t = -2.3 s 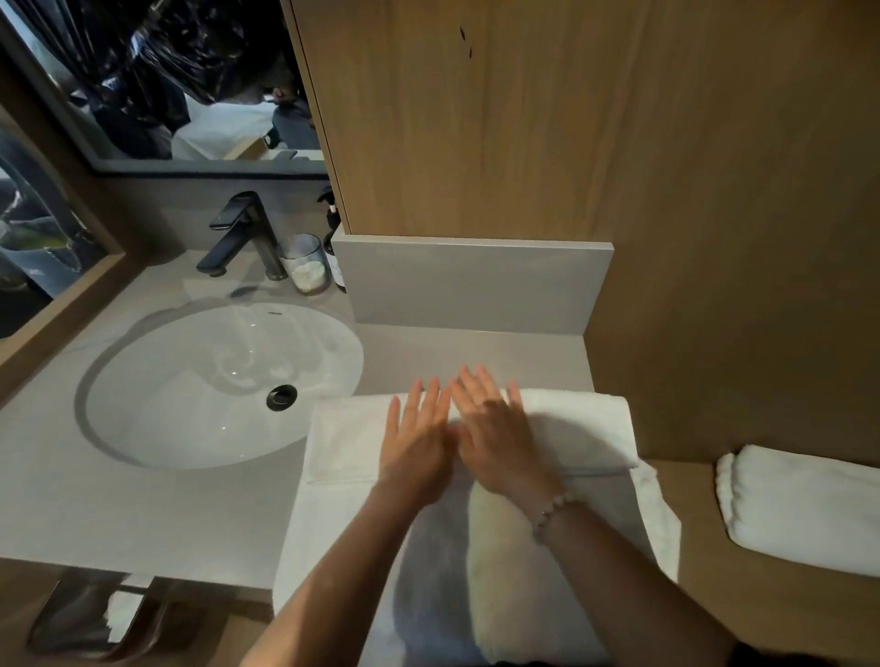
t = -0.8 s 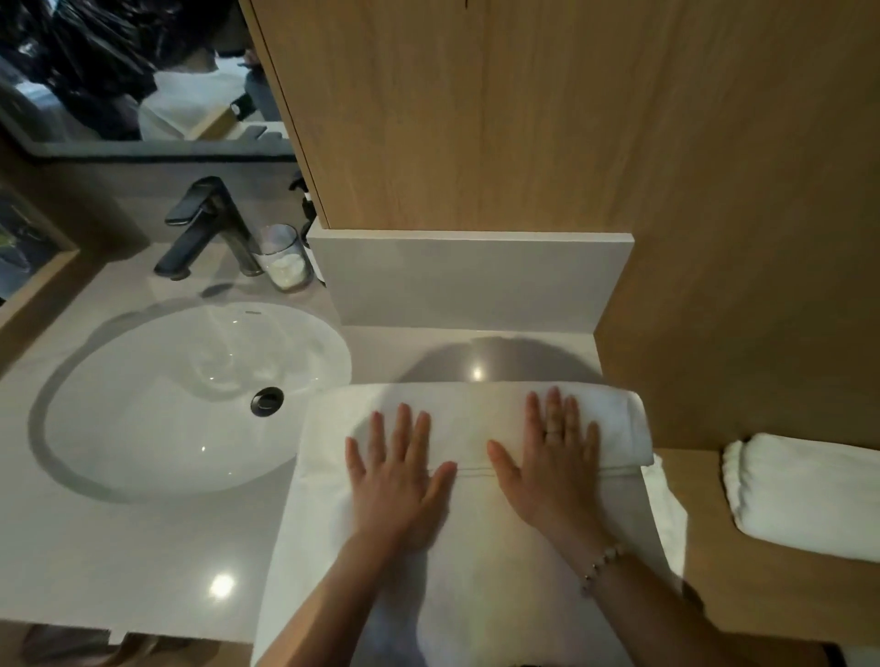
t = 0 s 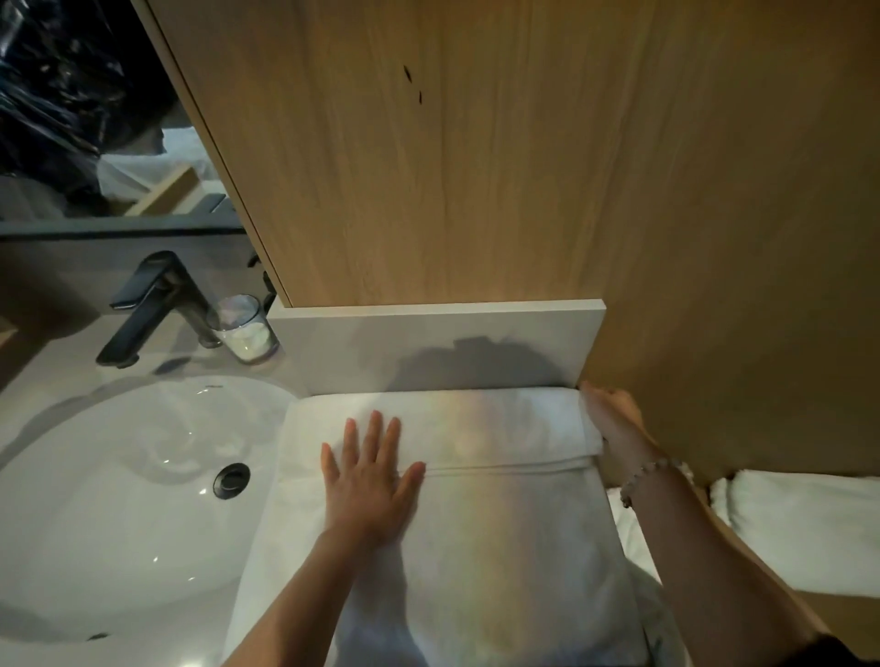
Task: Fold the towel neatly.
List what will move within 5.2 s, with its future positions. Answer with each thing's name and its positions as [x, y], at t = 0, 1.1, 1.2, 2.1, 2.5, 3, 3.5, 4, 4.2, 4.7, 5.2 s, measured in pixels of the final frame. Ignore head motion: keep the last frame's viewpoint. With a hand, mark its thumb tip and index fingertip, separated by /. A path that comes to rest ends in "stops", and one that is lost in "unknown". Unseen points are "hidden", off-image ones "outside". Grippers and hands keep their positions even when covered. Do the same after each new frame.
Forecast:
white hand towel: [447, 529] [447, 526] [449, 526] [443, 524] [437, 525] [444, 534] [443, 531] [446, 509] [443, 492] [443, 472] [436, 450]
left hand: [419, 464]/[395, 412] [422, 464]/[396, 412] [419, 466]/[396, 411] [397, 477]/[378, 425] [393, 541]/[352, 469] outside/[414, 625] [431, 652]/[415, 658] [404, 554]/[399, 537] [431, 552]/[398, 510] [293, 476]/[297, 463] [279, 413]/[269, 416]
right hand: [586, 385]/[584, 400] [569, 397]/[575, 387] [570, 398]/[576, 384] [509, 451]/[520, 401] [466, 515]/[488, 455] [484, 662]/[471, 605] [537, 616]/[519, 587] [529, 581]/[519, 531] [548, 516]/[554, 512] [568, 431]/[575, 418] [559, 381]/[572, 367]

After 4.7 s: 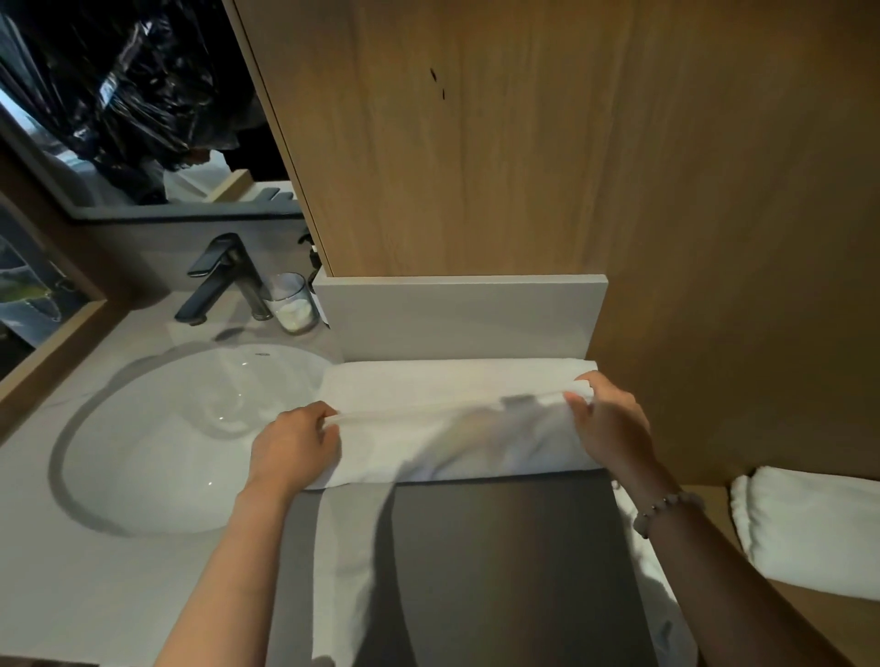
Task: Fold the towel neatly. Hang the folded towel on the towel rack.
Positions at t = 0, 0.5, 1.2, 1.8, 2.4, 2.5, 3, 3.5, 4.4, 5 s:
white hand towel: [457, 422] [452, 406] [461, 403] [457, 404] [461, 411] [458, 415] [461, 457] [469, 458] [506, 222] hidden
left hand: [329, 417]/[332, 408] [319, 367]/[310, 371] [333, 364]/[319, 366] [454, 386]/[443, 355] [438, 407]/[395, 364] [435, 409]/[394, 367] [413, 438]/[364, 402] [324, 456]/[307, 446] outside unknown
right hand: [570, 392]/[578, 382] [564, 349]/[579, 341] [562, 353]/[588, 352] [462, 389]/[474, 377] [511, 397]/[555, 360] [516, 401]/[561, 369] [525, 448]/[573, 403] [468, 456]/[474, 390] [588, 11]/[562, 15] unknown

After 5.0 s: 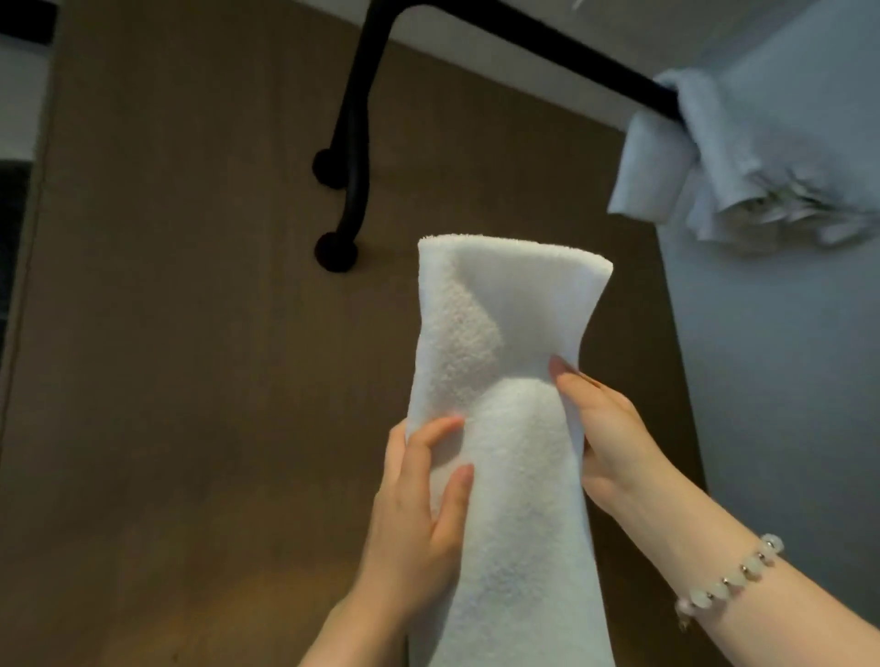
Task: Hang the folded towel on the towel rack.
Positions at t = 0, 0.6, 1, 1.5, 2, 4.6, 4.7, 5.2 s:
white hand towel: [506, 502] [713, 301] [653, 224] [605, 174] [575, 179] [604, 121] [601, 126] [623, 130]
left hand: [475, 468]/[475, 424] [763, 290]/[734, 173] [676, 171]/[665, 54] [646, 108]/outside [630, 99]/[606, 24] [624, 45]/[587, 36] [630, 51]/[586, 5] [616, 68]/[626, 111]
right hand: [539, 367]/[526, 361] [722, 179]/[705, 188] [706, 87]/[700, 96] [677, 48]/[672, 25] [623, 44]/[599, 47] [665, 52]/[658, 44] [664, 51]/[656, 64] [665, 75]/[670, 85]

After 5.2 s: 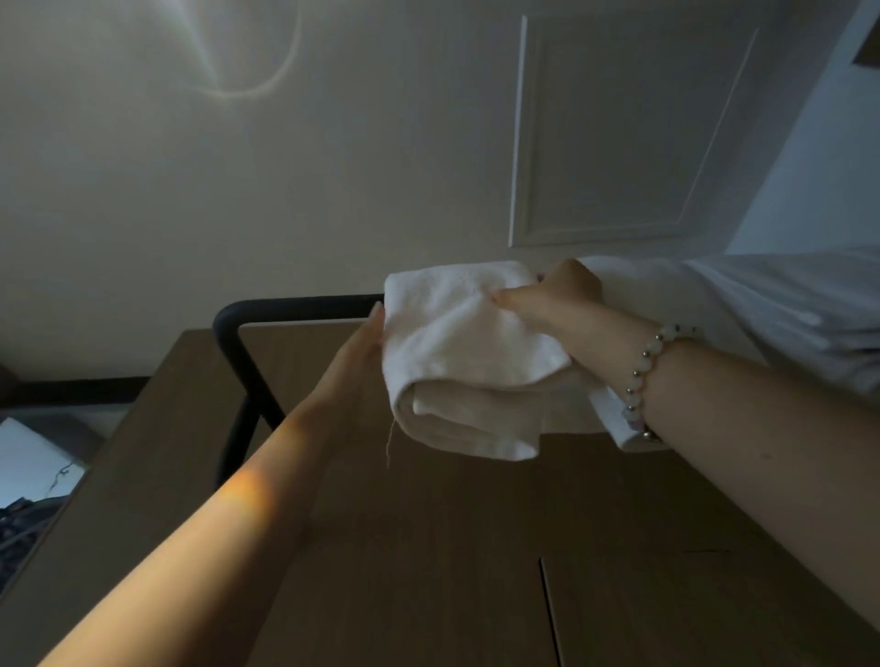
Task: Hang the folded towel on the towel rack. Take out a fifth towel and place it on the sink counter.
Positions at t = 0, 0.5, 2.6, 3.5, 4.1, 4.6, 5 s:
left hand: [393, 309]/[439, 337] [378, 316]/[436, 340] outside unknown
right hand: [487, 286]/[536, 284] [475, 285]/[519, 294] outside unknown

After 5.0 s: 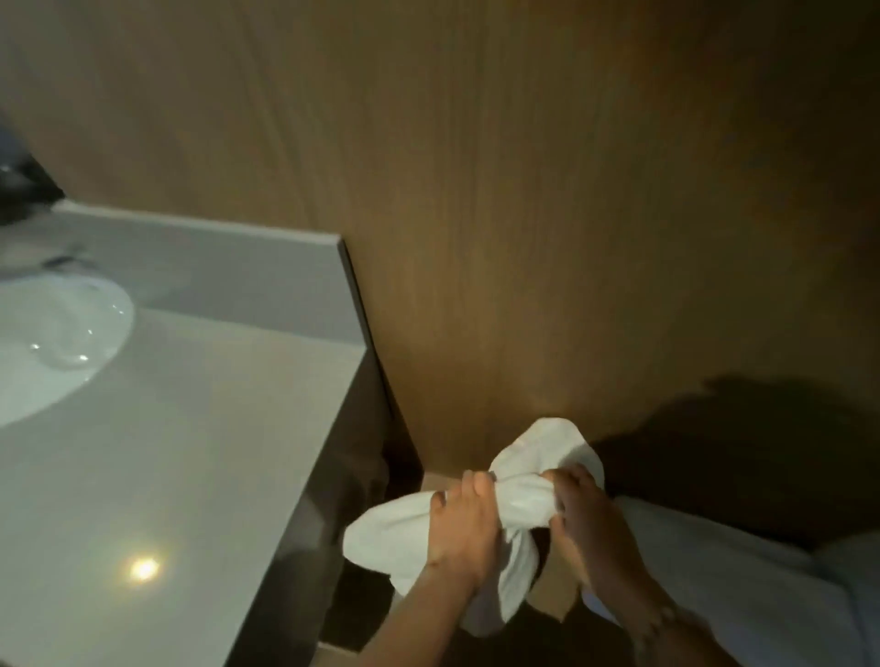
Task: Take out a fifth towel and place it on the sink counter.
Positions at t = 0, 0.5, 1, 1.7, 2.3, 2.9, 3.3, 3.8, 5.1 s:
white hand towel: [509, 509] [416, 393] [146, 396] outside outside outside outside outside outside
left hand: [495, 513]/[491, 471] [409, 361]/[394, 330] [232, 349]/[223, 321] [66, 455]/[93, 408] [16, 370]/outside outside outside [16, 266]/[58, 282] outside
right hand: [546, 498]/[537, 460] [486, 346]/[479, 298] [279, 338]/[284, 292] [77, 459]/[140, 414] [69, 390]/[81, 370] outside/[76, 325] [142, 336]/[174, 323] outside outside/[5, 249]

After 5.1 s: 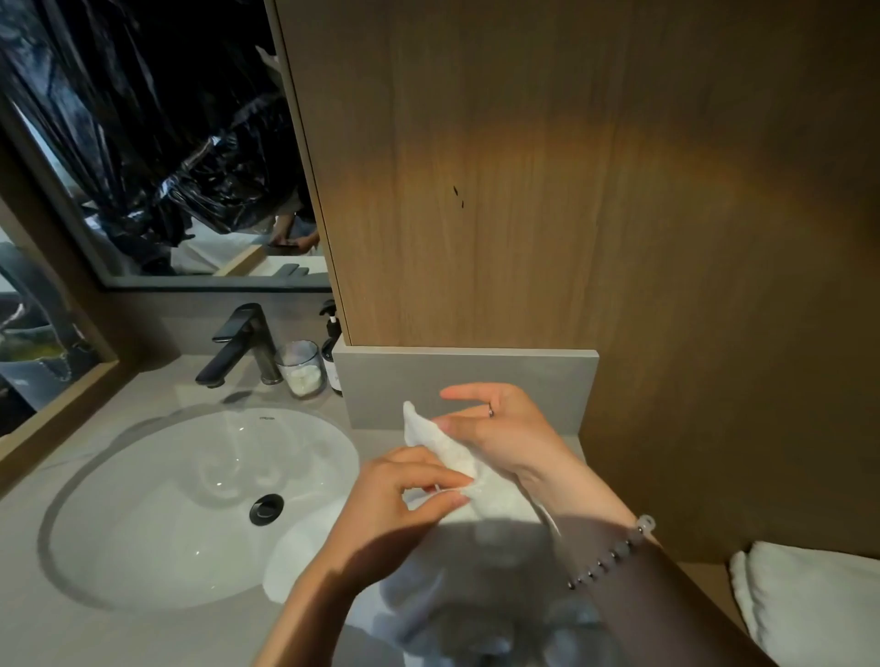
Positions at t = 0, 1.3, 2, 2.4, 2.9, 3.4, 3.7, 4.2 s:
white hand towel: [461, 557] [436, 526] [458, 543] [463, 527] [463, 542] [475, 532] [469, 526] [456, 513]
left hand: [476, 495]/[480, 470] [327, 337]/[345, 370] [445, 385]/[434, 424] [335, 367]/[341, 404] [441, 374]/[449, 358] [415, 376]/[403, 417] [349, 366]/[352, 409] [394, 364]/[403, 367]
right hand: [429, 424]/[431, 393] [488, 400]/[486, 421] [465, 406]/[453, 405] [514, 414]/[509, 427] [474, 393]/[462, 407] [476, 410]/[490, 430] [515, 409]/[516, 431] [505, 369]/[536, 402]

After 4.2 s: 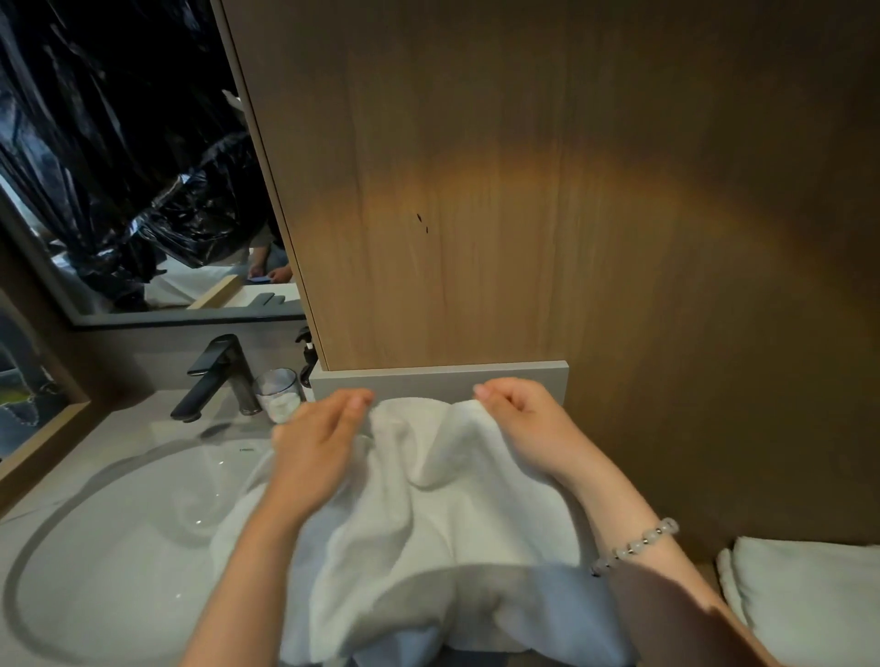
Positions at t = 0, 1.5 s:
left hand: [366, 387]/[377, 389] [333, 400]/[348, 381]
right hand: [474, 384]/[504, 414] [494, 395]/[490, 394]

